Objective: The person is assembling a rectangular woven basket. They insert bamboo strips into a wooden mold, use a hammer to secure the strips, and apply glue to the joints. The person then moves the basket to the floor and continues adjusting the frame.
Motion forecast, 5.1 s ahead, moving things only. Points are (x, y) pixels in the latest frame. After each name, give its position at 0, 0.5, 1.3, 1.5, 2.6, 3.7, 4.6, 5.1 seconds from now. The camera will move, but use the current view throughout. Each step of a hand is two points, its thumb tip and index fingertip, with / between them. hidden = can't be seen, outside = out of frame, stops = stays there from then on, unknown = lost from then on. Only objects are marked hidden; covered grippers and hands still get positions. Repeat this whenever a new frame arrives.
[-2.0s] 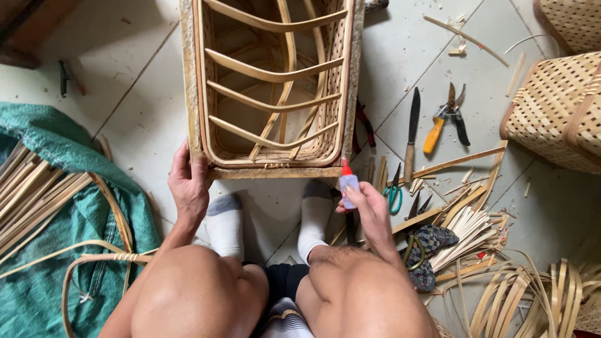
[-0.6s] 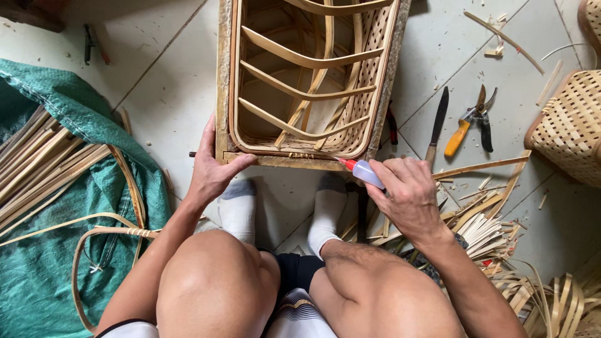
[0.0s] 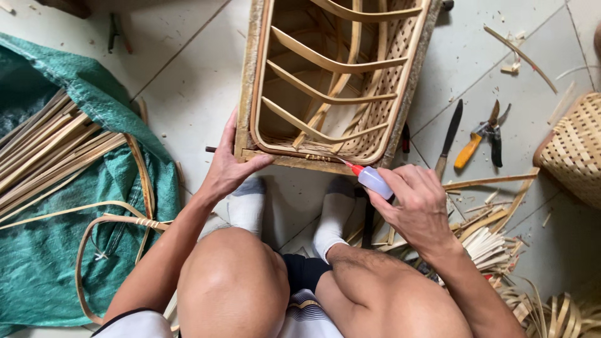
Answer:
small glue bottle with red nozzle: (373, 181) (355, 176) (316, 171) (300, 170) (245, 92) outside outside outside
tan wooden mold with woven basket: (336, 61) (338, 64) (326, 57) (331, 53) (328, 49) (326, 38) (329, 27) (324, 30)
left hand: (271, 159)/(243, 104) (266, 158)/(241, 107) (251, 150)/(232, 111) (249, 145)/(233, 112) (236, 137)/(231, 115) (239, 131)/(232, 108) (242, 127)/(235, 103) (242, 123)/(233, 98)
right hand: (372, 193)/(379, 170) (357, 189)/(360, 167) (317, 184)/(321, 160) (305, 181)/(306, 159) (257, 76)/(240, 64) outside outside outside

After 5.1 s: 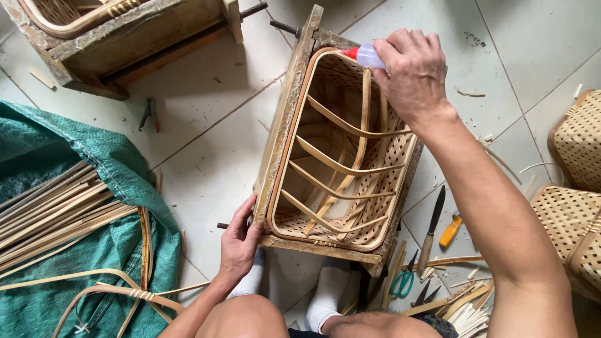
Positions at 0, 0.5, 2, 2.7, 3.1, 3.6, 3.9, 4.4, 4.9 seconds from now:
small glue bottle with red nozzle: (368, 56) (387, 68) (464, 127) (437, 155) (427, 186) (417, 203) (406, 233) (391, 273) (412, 281)
tan wooden mold with woven basket: (338, 150) (343, 148) (347, 150) (343, 147) (343, 145) (346, 146) (347, 147) (351, 147) (353, 160)
left hand: (260, 222)/(253, 196) (261, 221)/(255, 196) (262, 217)/(256, 195) (260, 215)/(253, 196) (259, 212)/(254, 193) (261, 216)/(256, 197) (263, 218)/(257, 198) (264, 222)/(253, 200) (280, 246)/(263, 206)
right hand: (376, 65)/(380, 50) (391, 78)/(399, 65) (455, 140)/(461, 134) (448, 156)/(429, 157) (434, 187)/(418, 187) (427, 203)/(411, 206) (414, 233)/(401, 236) (399, 272)/(388, 277) (406, 289)/(421, 270)

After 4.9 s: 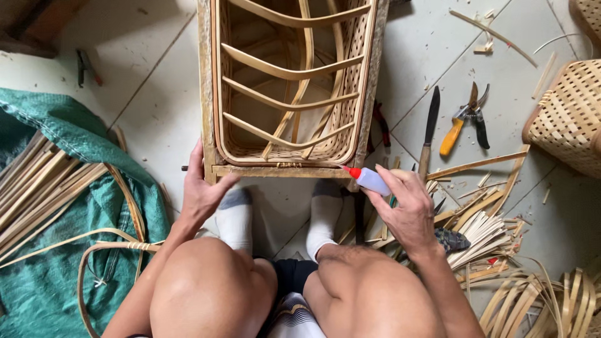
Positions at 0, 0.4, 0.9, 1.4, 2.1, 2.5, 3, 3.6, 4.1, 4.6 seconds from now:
small glue bottle with red nozzle: (372, 180) (369, 179) (357, 180) (351, 184) (325, 180) (314, 176) (381, 6) outside outside outside
tan wooden mold with woven basket: (291, 64) (286, 70) (285, 70) (281, 72) (283, 69) (282, 64) (284, 59) (286, 60) (284, 57) (280, 60)
left hand: (233, 173)/(206, 136) (237, 173)/(205, 135) (238, 174)/(204, 135) (235, 173)/(203, 132) (230, 172)/(201, 134) (231, 172)/(200, 131) (224, 162)/(204, 135) stops
right hand: (369, 191)/(379, 165) (366, 190)/(370, 168) (350, 191)/(352, 170) (335, 194)/(335, 173) (301, 190)/(301, 172) (288, 189)/(287, 171) (356, 18)/outside outside outside outside

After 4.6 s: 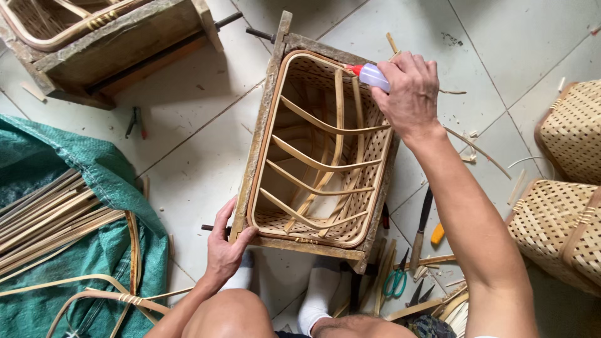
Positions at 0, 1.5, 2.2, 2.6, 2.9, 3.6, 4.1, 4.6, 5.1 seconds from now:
small glue bottle with red nozzle: (374, 77) (415, 193) (421, 186) stops
tan wooden mold with woven basket: (319, 148) (344, 164) (344, 179) (338, 156) (340, 144) (428, 96) (537, 69) (551, 23) (516, 11)
short dark metal tool: (411, 117) (411, 117) (411, 117) (411, 117) (393, 108) (497, 112) stops
left hand: (253, 229)/(236, 199) (247, 226)/(231, 199) (232, 228)/(214, 207) (231, 224)/(217, 207) (232, 221)/(213, 200) (282, 150)/(275, 126) (390, 102)/(378, 93) (426, 90)/(425, 60) (306, 47)/(302, 13)
right hand: (374, 86)/(380, 68) (407, 193)/(417, 188) (375, 221)/(376, 201) (391, 163)/(394, 149) (384, 112)/(381, 102) (347, 221)/(368, 205) (435, 178)/(475, 165) (443, 101)/(471, 77) (484, 63)/(513, 41)

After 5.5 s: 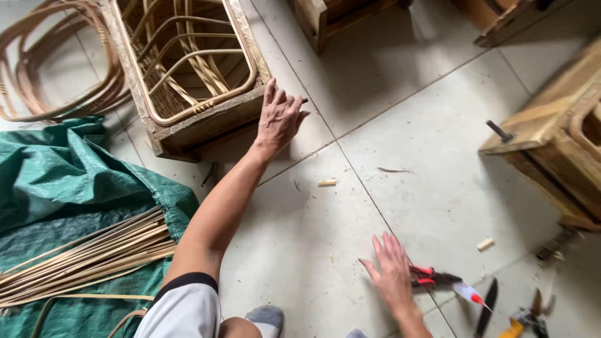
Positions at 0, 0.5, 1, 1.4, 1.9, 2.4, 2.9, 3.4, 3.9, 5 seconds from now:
large weathered wooden mold with basket: (188, 61) (178, 33) (178, 34) (180, 37) (180, 57) (187, 61) (189, 44) (186, 45) (190, 58) (201, 61)
red and black pliers: (428, 277) (440, 280) stops
left hand: (307, 113)/(299, 101) (297, 116)/(285, 104) (294, 118)/(284, 106) (292, 117)/(283, 105) (290, 121)/(283, 96) (217, 116)/(187, 91) (212, 105)/(190, 72) (194, 103)/(173, 69) (197, 112)/(183, 82) (347, 122)/(338, 102)
right hand: (367, 261)/(378, 238) (383, 291)/(394, 279) (331, 308)/(338, 292) (333, 308)/(337, 293) (339, 310)/(341, 296) (345, 309)/(345, 296) (342, 305)/(344, 289) (353, 306)/(359, 290) (367, 296)/(373, 282) (426, 93)/(451, 70)

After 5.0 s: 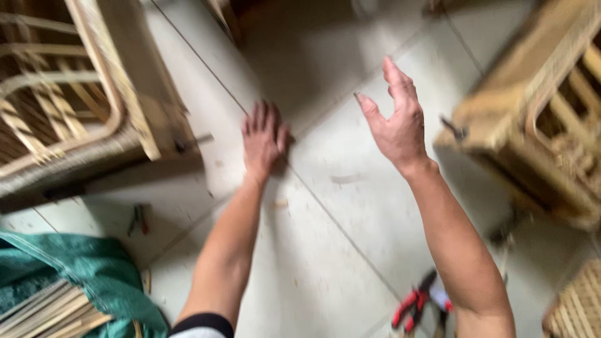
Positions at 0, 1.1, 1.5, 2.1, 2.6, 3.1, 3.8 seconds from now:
tan wooden mold with woven basket: (545, 122) (545, 122) (545, 122) (545, 122) (545, 122) (545, 122) outside
reddish-brown wooden mold with basket: outside outside outside outside (455, 11) (457, 35) (431, 42)
left hand: (286, 127)/(270, 105) (290, 134)/(272, 112) (281, 137)/(263, 116) (286, 133)/(270, 112) (288, 129)/(274, 108) (289, 131)/(271, 107) (285, 131)/(268, 106)
right hand: (362, 97)/(389, 60) outside outside (419, 15)/outside (418, 61)/(447, 52) (441, 98)/(476, 82) (561, 162)/(576, 144)

